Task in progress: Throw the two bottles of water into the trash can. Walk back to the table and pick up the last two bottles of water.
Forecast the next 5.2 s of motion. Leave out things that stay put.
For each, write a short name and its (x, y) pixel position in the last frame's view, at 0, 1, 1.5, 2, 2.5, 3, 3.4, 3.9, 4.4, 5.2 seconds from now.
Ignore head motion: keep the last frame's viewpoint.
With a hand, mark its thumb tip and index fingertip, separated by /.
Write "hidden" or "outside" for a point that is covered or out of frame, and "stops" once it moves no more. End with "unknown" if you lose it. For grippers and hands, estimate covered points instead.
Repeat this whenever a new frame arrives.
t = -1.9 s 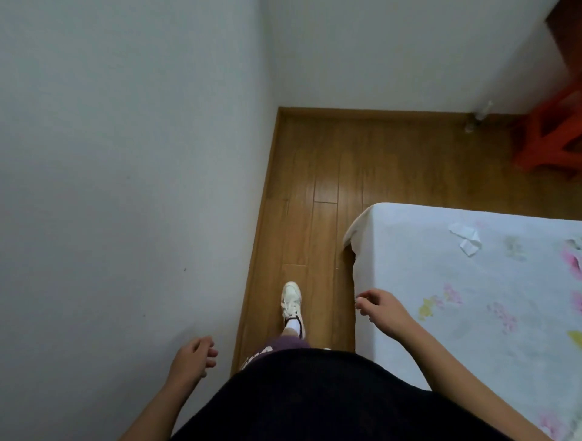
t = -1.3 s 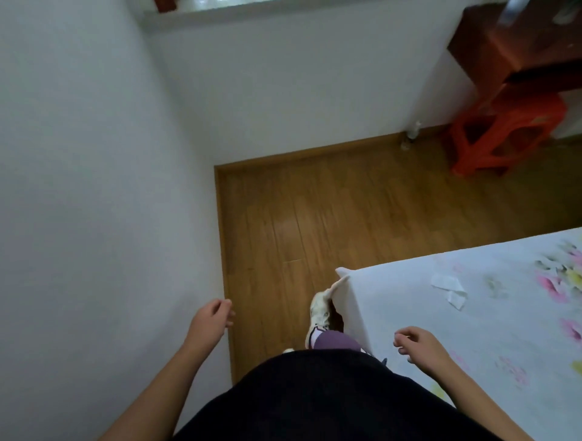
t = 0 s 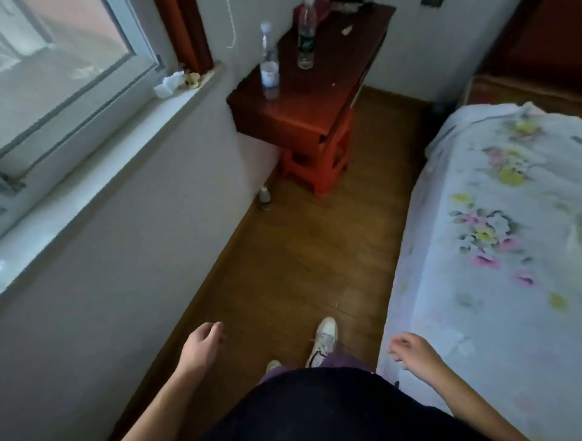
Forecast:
clear water bottle with blue-white label: (269, 65) (269, 65) (269, 65) (269, 65) (269, 65) (269, 65) (269, 65) (269, 65) (262, 64) (318, 61)
clear water bottle with green label: (306, 38) (306, 38) (306, 38) (306, 38) (306, 38) (306, 38) (306, 38) (306, 38) (301, 36) (333, 35)
left hand: (220, 324)/(225, 332) (317, 169)/(316, 177) (356, 127)/(355, 134) (351, 125)/(354, 132) (359, 91)/(363, 95) (356, 71)/(360, 75) (343, 77)/(346, 81) (304, 69)/(305, 75) (279, 56)/(253, 71) (326, 53)/(315, 63)
right hand: (391, 347)/(388, 351) (421, 216)/(421, 219) (451, 199)/(446, 202) (446, 110)/(444, 113) (448, 88)/(446, 90) (420, 59)/(417, 63) (370, 39)/(366, 44) (325, 28)/(316, 25) (301, 31)/(298, 21) (340, 26)/(329, 21)

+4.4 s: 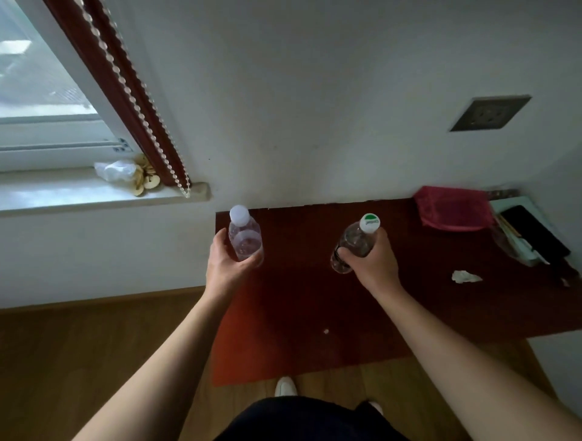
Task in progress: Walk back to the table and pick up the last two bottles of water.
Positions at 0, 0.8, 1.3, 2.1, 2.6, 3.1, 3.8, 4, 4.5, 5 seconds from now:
clear water bottle with blue-white label: (245, 236) (261, 326) outside outside outside outside outside outside hidden hidden
clear water bottle with green label: (355, 245) (379, 301) outside outside outside outside outside outside hidden hidden
left hand: (264, 252)/(232, 232) (291, 330)/(263, 322) outside outside outside outside outside outside unknown
right hand: (337, 250)/(362, 228) (376, 313)/(379, 284) outside outside outside outside outside outside unknown

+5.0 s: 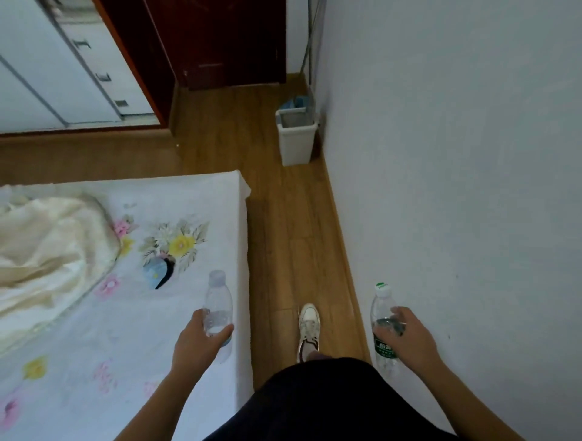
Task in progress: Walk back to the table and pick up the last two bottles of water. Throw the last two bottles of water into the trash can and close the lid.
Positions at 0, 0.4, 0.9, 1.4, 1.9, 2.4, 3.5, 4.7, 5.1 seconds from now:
clear water bottle with blue-white label: (218, 313) (199, 254) (198, 159) (206, 92) (201, 74) (212, 33) (280, 63) (298, 106) (293, 106)
clear water bottle with green label: (386, 327) (331, 203) (316, 149) (311, 105) (285, 41) (291, 48) (294, 85) (304, 115) (301, 112)
left hand: (235, 326)/(211, 314) (216, 257)/(194, 265) (211, 164)/(194, 173) (217, 97)/(205, 106) (213, 78)/(200, 87) (217, 41)/(211, 43) (278, 70)/(281, 69) (294, 114)/(299, 110) (290, 104)/(291, 107)
right hand: (373, 328)/(388, 312) (321, 205)/(333, 194) (308, 152)/(317, 146) (304, 106)/(312, 103) (277, 39)/(284, 39) (285, 43)/(297, 48) (291, 80)/(299, 88) (299, 113)/(309, 117) (296, 109)/(308, 114)

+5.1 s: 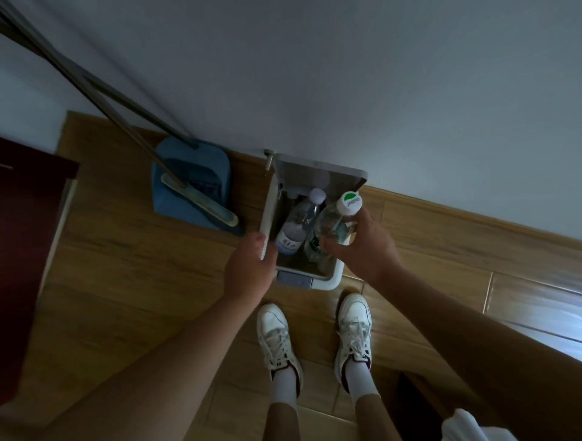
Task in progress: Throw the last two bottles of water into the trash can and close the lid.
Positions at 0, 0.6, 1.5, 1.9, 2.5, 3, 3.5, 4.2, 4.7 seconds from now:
clear water bottle with blue-white label: (298, 225) (298, 225) (298, 225) (298, 225) (298, 225) (298, 225) (298, 225) (296, 246) (307, 244)
clear water bottle with green label: (333, 227) (316, 229) (309, 207) (298, 209) (288, 213) (287, 215) (289, 220) (310, 214) (310, 214)
left hand: (274, 242)/(269, 237) (228, 281)/(225, 278) (217, 272)/(216, 273) (226, 269)/(226, 269) (221, 272)/(220, 270) (223, 278)/(224, 277) (214, 279)/(214, 278) (218, 261)/(217, 260) (212, 269)/(212, 270)
right hand: (322, 241)/(343, 208) (319, 227)/(333, 199) (303, 204)/(322, 191) (286, 213)/(300, 198) (289, 234)/(289, 208) (282, 219)/(285, 210) (291, 217)/(287, 212) (309, 226)/(314, 210) (332, 241)/(339, 231)

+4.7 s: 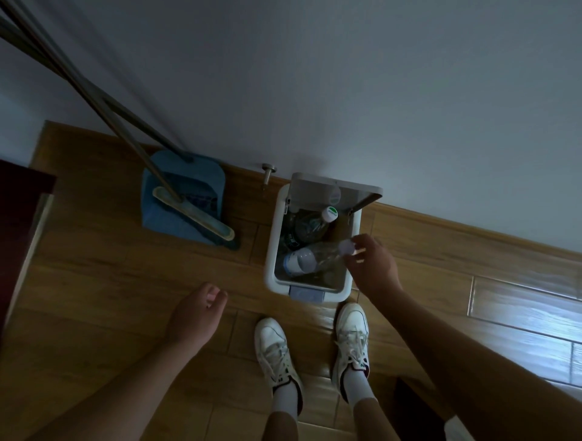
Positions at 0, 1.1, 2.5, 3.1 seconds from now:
grey hinged trash can lid: (334, 194) (334, 194) (316, 243) (314, 238)
left hand: (224, 286)/(220, 287) (243, 285)/(238, 284) (236, 305)/(230, 301) (233, 312)/(226, 308)
right hand: (342, 254)/(348, 243) (347, 223)/(344, 226) (347, 282)/(338, 259) (333, 309)/(315, 271)

